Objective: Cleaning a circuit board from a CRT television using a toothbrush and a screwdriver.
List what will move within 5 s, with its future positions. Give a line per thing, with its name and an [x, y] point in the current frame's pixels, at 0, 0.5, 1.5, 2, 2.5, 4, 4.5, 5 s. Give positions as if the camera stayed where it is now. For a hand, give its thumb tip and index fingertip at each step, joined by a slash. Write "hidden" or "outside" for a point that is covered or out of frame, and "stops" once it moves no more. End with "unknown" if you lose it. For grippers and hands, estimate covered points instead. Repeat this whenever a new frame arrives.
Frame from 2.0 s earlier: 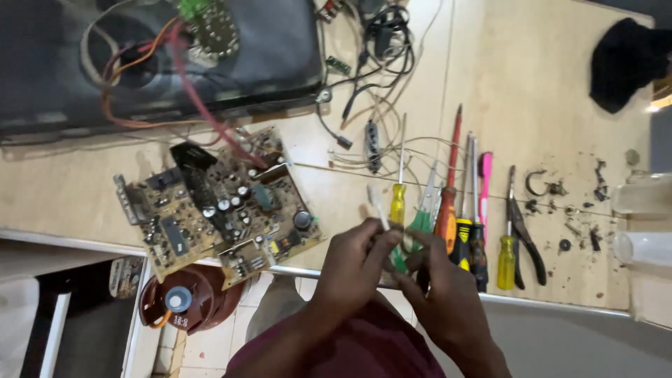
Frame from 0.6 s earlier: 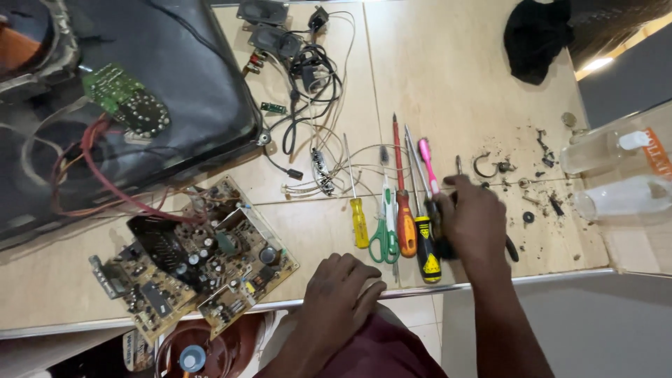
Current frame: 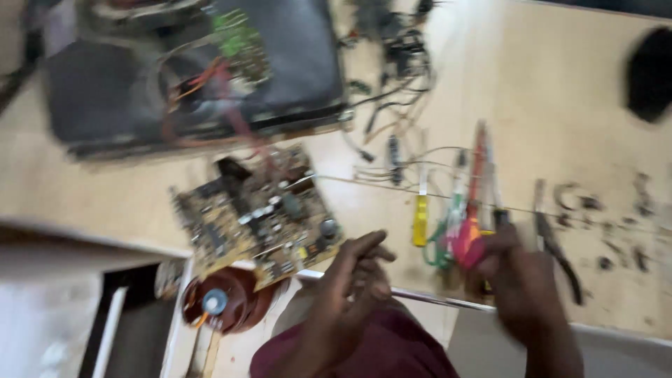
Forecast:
pink toothbrush: [469, 250] [341, 282] [330, 184] [370, 210] [382, 208] [304, 207] [322, 218] [314, 208]
left hand: [384, 284]/[382, 235] [270, 274]/[277, 274] [293, 242]/[291, 208] [304, 236]/[299, 205] [320, 210]/[311, 221] [281, 263]/[274, 235] [280, 261]/[274, 226] unknown
right hand: [485, 258]/[479, 263] [379, 342]/[356, 295] [322, 205]/[337, 204] [353, 221]/[344, 202] [365, 226]/[354, 200] [311, 219]/[315, 218] [334, 227]/[340, 221] unknown

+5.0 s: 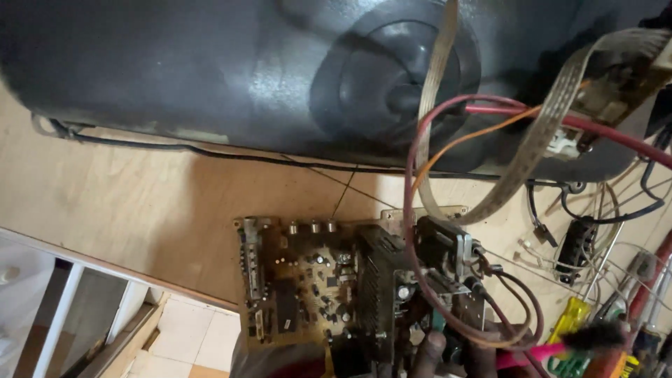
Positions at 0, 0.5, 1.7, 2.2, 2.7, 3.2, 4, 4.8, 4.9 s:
pink toothbrush: [516, 352] [519, 350] outside outside outside outside outside outside outside

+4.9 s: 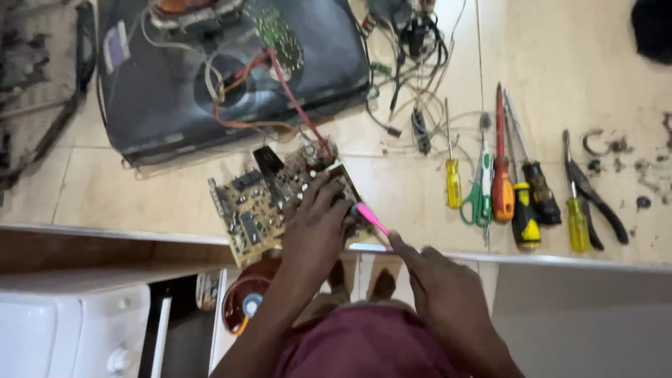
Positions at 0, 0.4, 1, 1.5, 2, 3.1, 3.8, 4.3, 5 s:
pink toothbrush: [385, 232] [385, 263] [381, 238] [403, 259] [385, 222] [411, 240] [401, 227] [334, 201] [346, 176]
left hand: [350, 216]/[351, 202] [347, 214]/[353, 202] [354, 225]/[358, 202] [349, 224]/[358, 202] [353, 223]/[358, 202] [353, 238]/[359, 208] [344, 236]/[325, 195] [327, 233]/[331, 198] [326, 234]/[332, 205]
right hand: [413, 273]/[393, 237] [417, 283]/[393, 252] [394, 270]/[383, 239] [416, 299]/[400, 262] [394, 268]/[389, 224] [420, 253]/[405, 223] [430, 249]/[413, 225] [351, 193]/[367, 203] [375, 185]/[366, 179]

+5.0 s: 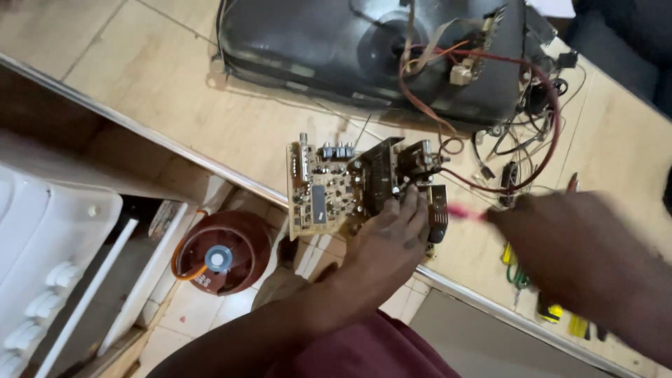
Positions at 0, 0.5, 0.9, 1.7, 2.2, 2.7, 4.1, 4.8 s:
pink toothbrush: [478, 215] [444, 225] [450, 204] [543, 235] [500, 203] [492, 202] [540, 230] [493, 228]
left hand: [403, 250]/[419, 224] [387, 244]/[413, 219] [398, 228]/[405, 219] [405, 272]/[434, 229] [415, 268]/[421, 239] [432, 263]/[415, 245] [429, 267]/[422, 229] [426, 264]/[419, 245]
right hand: [519, 243]/[496, 228] [472, 249]/[470, 240] [468, 237]/[466, 216] [581, 249]/[562, 243] [510, 214]/[506, 205] [502, 214]/[497, 206] [547, 239]/[541, 229] [494, 244]/[490, 235]

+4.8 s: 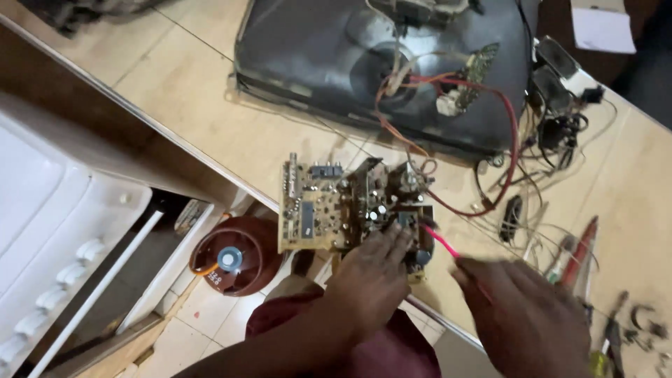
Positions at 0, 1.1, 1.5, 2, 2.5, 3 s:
pink toothbrush: [456, 255] [423, 223] [428, 233] [449, 226] [448, 224] [439, 217]
left hand: [399, 287]/[397, 268] [383, 283]/[394, 254] [382, 265]/[392, 242] [379, 283]/[387, 265] [379, 284]/[391, 262] [396, 279]/[397, 271]
right hand: [454, 272]/[453, 263] [443, 248]/[437, 240] [431, 245]/[440, 245] [460, 240]/[461, 240] [461, 243]/[460, 240] [437, 236]/[445, 246]

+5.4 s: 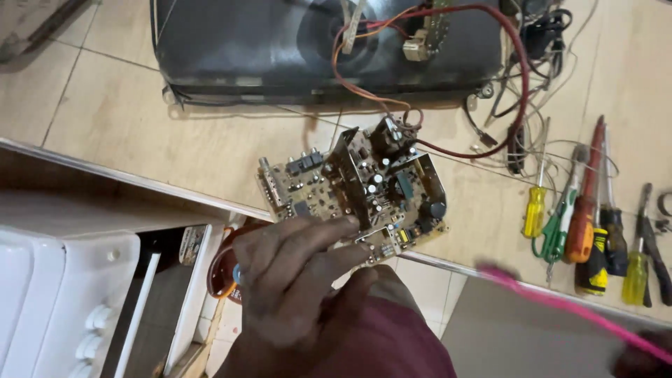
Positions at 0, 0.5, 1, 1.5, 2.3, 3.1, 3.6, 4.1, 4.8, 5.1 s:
pink toothbrush: hidden [513, 362] [459, 252] [446, 193] [460, 229] [430, 236] [401, 216] [435, 263] [416, 219] [439, 213]
left hand: [378, 272]/[372, 254] [424, 334]/[433, 314] [446, 274]/[416, 242] [425, 272]/[420, 236] [441, 233]/[420, 188] [434, 222]/[390, 169] [444, 223]/[453, 147] [403, 232]/[422, 160] [391, 245]/[410, 182] [395, 254]/[402, 188]

